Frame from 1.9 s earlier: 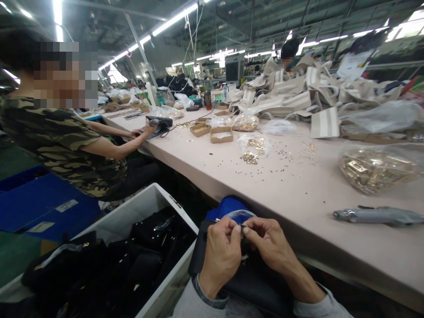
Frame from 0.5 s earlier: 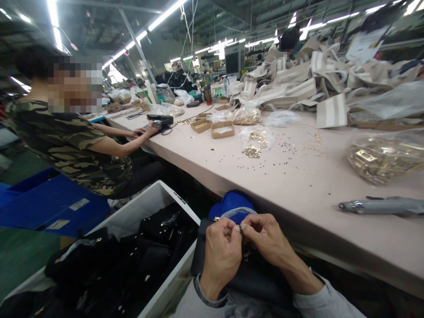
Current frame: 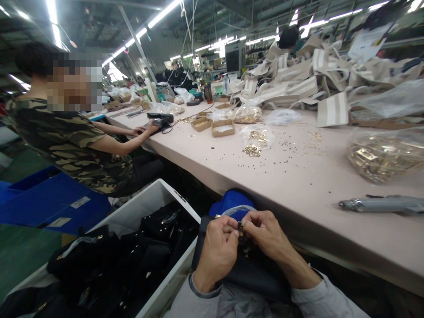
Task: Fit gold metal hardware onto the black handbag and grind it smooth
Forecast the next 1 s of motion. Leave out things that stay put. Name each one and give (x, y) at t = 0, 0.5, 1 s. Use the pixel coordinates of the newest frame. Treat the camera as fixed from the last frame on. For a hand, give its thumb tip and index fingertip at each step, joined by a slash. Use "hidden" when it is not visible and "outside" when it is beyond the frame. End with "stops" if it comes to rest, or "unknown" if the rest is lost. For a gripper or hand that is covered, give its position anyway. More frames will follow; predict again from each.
right hand: (244, 225)/(249, 235) (242, 237)/(239, 233) (239, 234)/(238, 230)

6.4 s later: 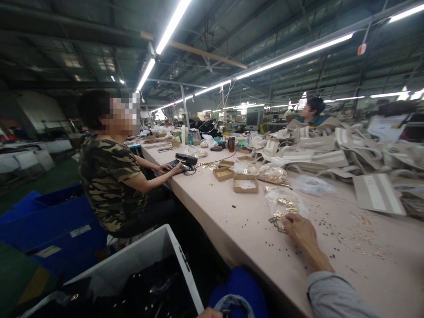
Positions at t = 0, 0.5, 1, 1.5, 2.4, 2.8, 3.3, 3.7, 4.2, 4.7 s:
gold rectangular metal plate: hidden (285, 221) (279, 222) outside outside outside stops
right hand: (286, 219)/(284, 221) (285, 216)/(285, 219) (280, 221)/(282, 213) (230, 311)/(229, 308) (225, 312)/outside (225, 310)/(229, 317) (227, 308)/(227, 316) (228, 315)/(227, 315) (229, 317)/(226, 316) outside

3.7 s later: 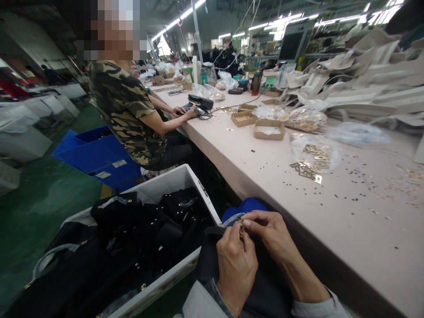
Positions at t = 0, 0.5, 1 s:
black handbag: (257, 284) (255, 285) (256, 294)

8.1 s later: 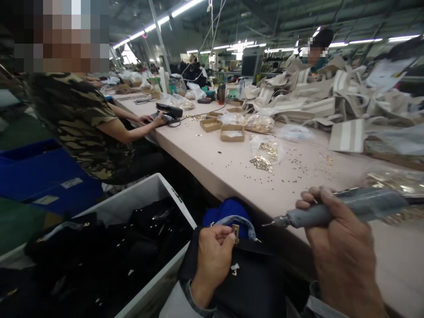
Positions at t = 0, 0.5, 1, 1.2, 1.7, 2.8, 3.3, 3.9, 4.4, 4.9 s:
gray electric rotary tool: (338, 208) (307, 213) (301, 213) (301, 214) (301, 214) (301, 215) (302, 215) (301, 217) stops
left hand: (237, 234)/(240, 235) (239, 237)/(243, 241) (240, 239)/(246, 242) (240, 239)/(245, 243) (241, 234)/(245, 242) (241, 232)/(245, 243) (240, 232)/(245, 244) (236, 228)/(239, 239) (236, 227)/(239, 243) (236, 228)/(239, 245)
right hand: (320, 190)/(329, 193) (289, 196)/(299, 196) (283, 196)/(293, 198) (282, 196)/(293, 198) (283, 197)/(294, 198) (284, 199)/(295, 200) (283, 198)/(294, 200) (282, 198)/(290, 200) stops

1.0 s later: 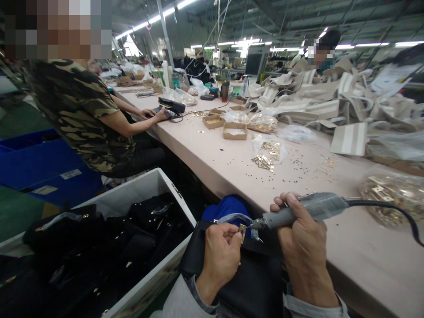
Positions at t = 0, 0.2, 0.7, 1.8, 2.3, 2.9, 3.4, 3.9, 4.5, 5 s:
gray electric rotary tool: (303, 211) (303, 212) (303, 212) (303, 213) (304, 213) (303, 215) (301, 215) (300, 215) (308, 219) (308, 224)
left hand: (240, 235)/(246, 239) (240, 235)/(245, 239) (242, 230)/(245, 238) (241, 228)/(245, 240) (241, 228)/(245, 240) (236, 224)/(240, 235) (237, 223)/(240, 239) (237, 224)/(239, 240) (239, 225)/(243, 241) (239, 231)/(243, 240)
right hand: (286, 194)/(296, 196) (285, 194)/(295, 196) (286, 195)/(296, 197) (287, 197)/(297, 198) (286, 196)/(296, 199) (285, 196)/(293, 199) (284, 197)/(290, 198) (283, 197)/(290, 199) (283, 200)/(292, 202) (270, 206)/(274, 206)

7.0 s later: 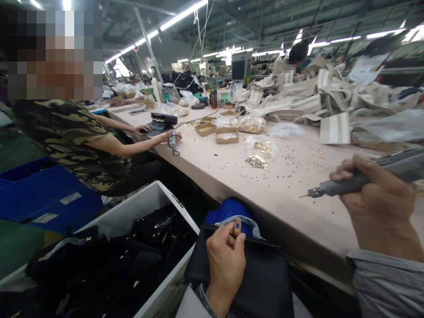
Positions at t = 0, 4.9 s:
black handbag: (248, 276) (252, 266)
gold rectangular metal plate: (238, 227) (243, 217)
left hand: (239, 233)/(240, 228) (242, 226)/(245, 216)

